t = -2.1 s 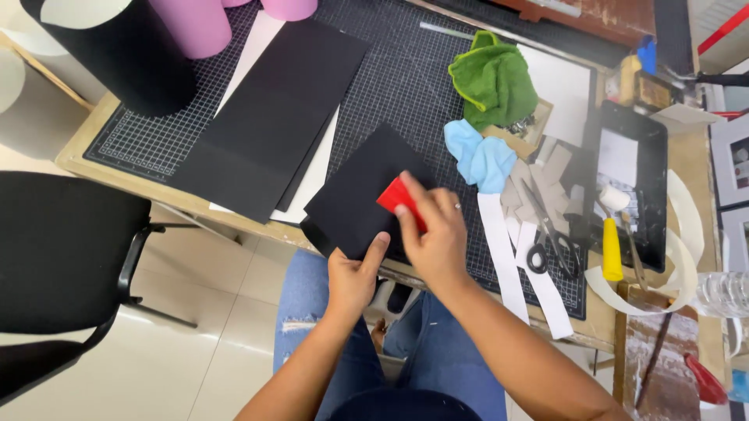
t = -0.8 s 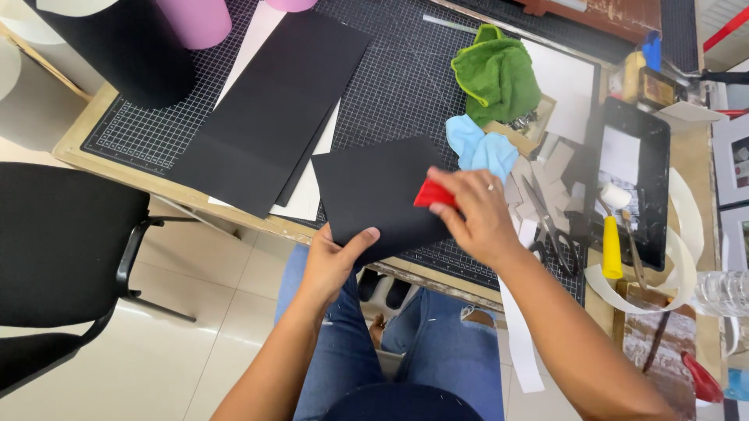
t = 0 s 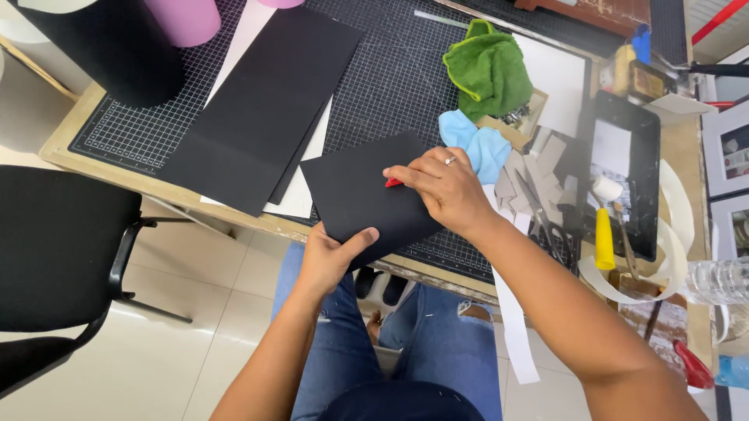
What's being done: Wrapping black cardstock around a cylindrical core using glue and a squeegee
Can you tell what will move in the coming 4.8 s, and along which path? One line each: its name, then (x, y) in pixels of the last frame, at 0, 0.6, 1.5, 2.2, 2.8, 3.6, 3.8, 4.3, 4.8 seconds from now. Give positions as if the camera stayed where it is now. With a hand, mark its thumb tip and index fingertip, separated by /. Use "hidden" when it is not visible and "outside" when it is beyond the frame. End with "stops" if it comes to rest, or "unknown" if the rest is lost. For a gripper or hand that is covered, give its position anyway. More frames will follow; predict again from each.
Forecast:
red squeegee: (394, 182) (387, 209) (354, 196) (356, 219) (443, 178) (406, 180) (405, 176) (432, 165) (461, 166)
left hand: (374, 231)/(362, 223) (374, 234)/(364, 225) (372, 245)/(365, 232) (379, 244)/(371, 229) (383, 236)/(375, 222) (393, 235)/(386, 219) (386, 239)/(381, 225) (395, 236)/(388, 220) (388, 236)/(377, 216)
right hand: (404, 178)/(387, 170) (407, 206)/(384, 201) (377, 191)/(349, 186) (377, 217)/(348, 215) (445, 182)/(455, 152) (415, 190)/(415, 156) (415, 184)/(411, 154) (438, 175)/(441, 145) (461, 169)/(470, 139)

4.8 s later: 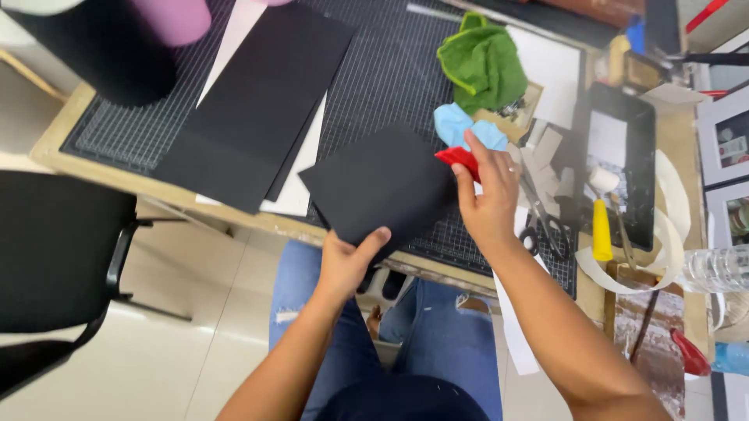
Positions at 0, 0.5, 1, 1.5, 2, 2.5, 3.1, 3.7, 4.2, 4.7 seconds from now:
cylinder wrapped in black cardstock: (379, 187) (378, 190) (378, 190) (387, 194) (388, 187) (388, 187) (396, 183) (390, 187) (374, 177) (388, 205)
red squeegee: (458, 160) (413, 181) (421, 201) (457, 141) (435, 185) (432, 191) (452, 219) (449, 223) (422, 170) (437, 155)
left hand: (386, 232)/(374, 213) (379, 228)/(367, 216) (379, 221)/(369, 213) (378, 230)/(368, 220) (386, 211)/(371, 201) (383, 205)/(366, 189) (387, 212)/(372, 198) (380, 194)/(362, 179) (376, 191)/(358, 174) (376, 206)/(363, 189)
right hand: (457, 164)/(466, 133) (428, 179)/(412, 174) (432, 198)/(421, 191) (459, 143)/(455, 124) (448, 181)/(434, 177) (448, 192)/(431, 184) (458, 225)/(444, 214) (460, 230)/(454, 209) (429, 171)/(420, 149) (441, 164)/(432, 131)

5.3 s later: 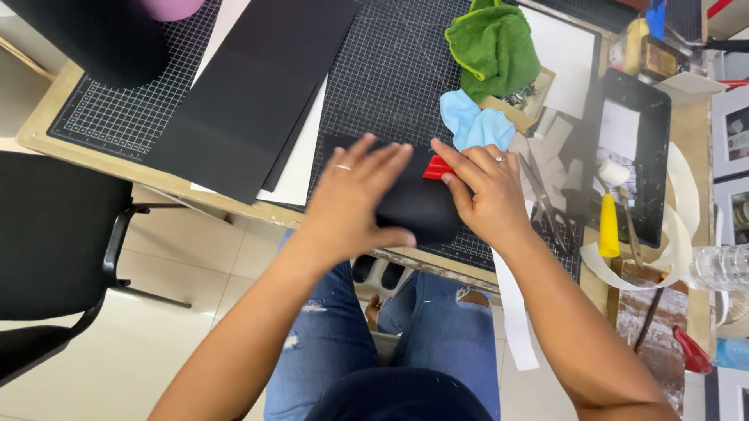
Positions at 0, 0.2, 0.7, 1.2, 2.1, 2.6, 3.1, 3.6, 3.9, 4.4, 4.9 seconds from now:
red squeegee: (440, 168) (458, 173) (432, 166) (435, 168) (459, 192) (449, 188) (446, 181) (410, 190) (399, 210) (401, 230) (395, 233)
left hand: (411, 247)/(411, 146) (412, 252)/(411, 154) (409, 251)/(410, 160) (408, 259)/(413, 169) (404, 269)/(416, 177) (405, 269)/(413, 175) (407, 269)/(413, 173) (402, 266)/(404, 168) (385, 261)/(378, 164) (388, 258)/(380, 166) (390, 252)/(382, 161)
right hand: (444, 177)/(435, 144) (456, 178)/(456, 145) (438, 170)/(429, 150) (439, 171)/(431, 152) (459, 196)/(449, 171) (450, 193)/(443, 169) (451, 188)/(444, 161) (418, 191)/(406, 176) (409, 217)/(395, 195) (414, 235)/(398, 216) (409, 235)/(390, 217)

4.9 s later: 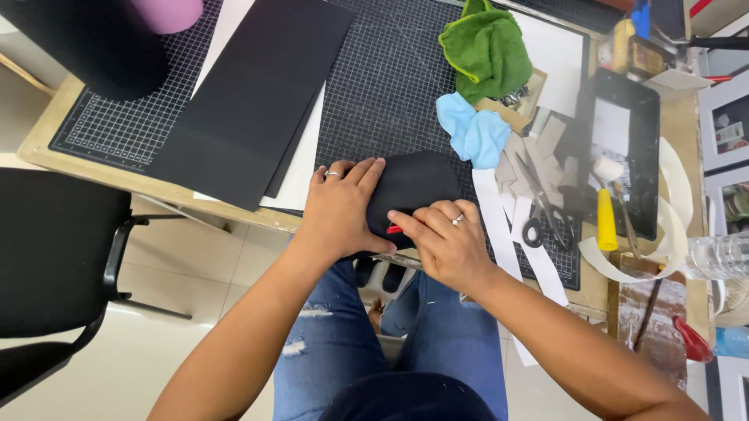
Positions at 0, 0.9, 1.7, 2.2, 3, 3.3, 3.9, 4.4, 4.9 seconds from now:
red squeegee: (396, 229) (398, 232) (396, 182) (411, 192) (413, 179) (416, 213) (417, 205) (413, 210) (405, 178)
left hand: (391, 249)/(380, 161) (392, 249)/(384, 164) (389, 248)/(383, 161) (394, 247)/(381, 159) (395, 236)/(378, 153) (395, 239)/(379, 156) (396, 238)/(383, 154) (393, 241)/(386, 157) (392, 222)/(377, 154)
right hand: (409, 231)/(390, 214) (410, 234)/(390, 216) (405, 186)/(392, 166) (417, 196)/(406, 169) (417, 187)/(413, 162) (424, 219)/(417, 197) (426, 213)/(421, 184) (420, 210)/(408, 189) (409, 184)/(400, 157)

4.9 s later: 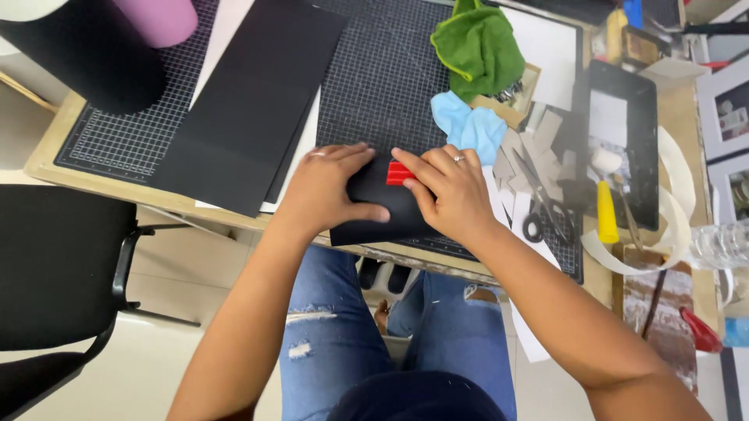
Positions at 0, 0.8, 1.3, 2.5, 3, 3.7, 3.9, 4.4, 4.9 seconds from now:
cylinder wrapped in black cardstock: (384, 196) (382, 191) (386, 186) (395, 196) (401, 197) (391, 181) (390, 181) (385, 193) (385, 192)
red squeegee: (400, 174) (367, 165) (351, 167) (369, 174) (365, 170) (440, 170) (439, 169) (445, 173) (400, 207)
left hand: (389, 218)/(373, 152) (377, 215)/(367, 198) (377, 218)/(367, 201) (381, 235)/(374, 213) (380, 241)/(375, 214) (355, 187)/(361, 199) (376, 194)/(368, 190) (371, 194)/(369, 202) (362, 178)/(361, 192)
right hand: (404, 180)/(395, 153) (370, 174)/(361, 142) (357, 174)/(343, 144) (375, 180)/(364, 153) (371, 180)/(361, 148) (438, 179)/(440, 144) (437, 177)/(440, 143) (444, 180)/(455, 148) (398, 218)/(406, 183)

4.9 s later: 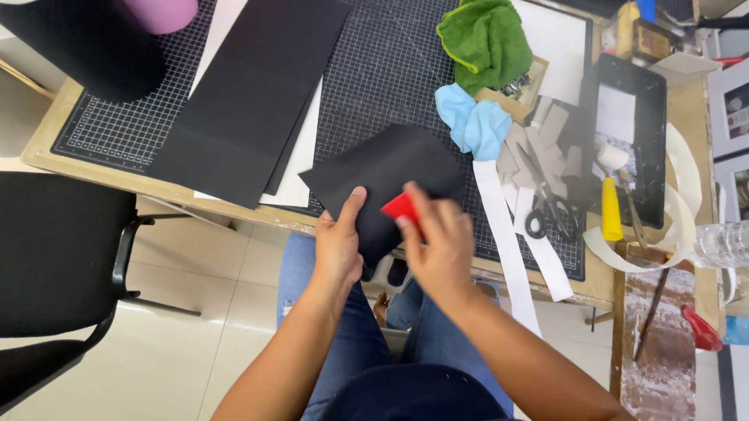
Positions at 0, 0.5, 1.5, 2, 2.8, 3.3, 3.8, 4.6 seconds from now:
cylinder wrapped in black cardstock: (386, 193) (386, 197) (383, 167) (391, 177) (385, 186) (360, 166) (348, 146) (363, 133)
red squeegee: (401, 208) (458, 170) (392, 191) (469, 146) (470, 194) stops
left hand: (362, 179)/(361, 193) (356, 188)/(357, 201) (393, 228)/(394, 218) (385, 239)/(387, 232) (322, 188)/(339, 185) (296, 189)/(314, 184) (329, 155)/(321, 144) (411, 96)/(409, 99)
right hand: (399, 220)/(407, 184) (451, 175)/(467, 145) (393, 203)/(397, 167) (461, 153)/(475, 125) (467, 199)/(476, 174) stops

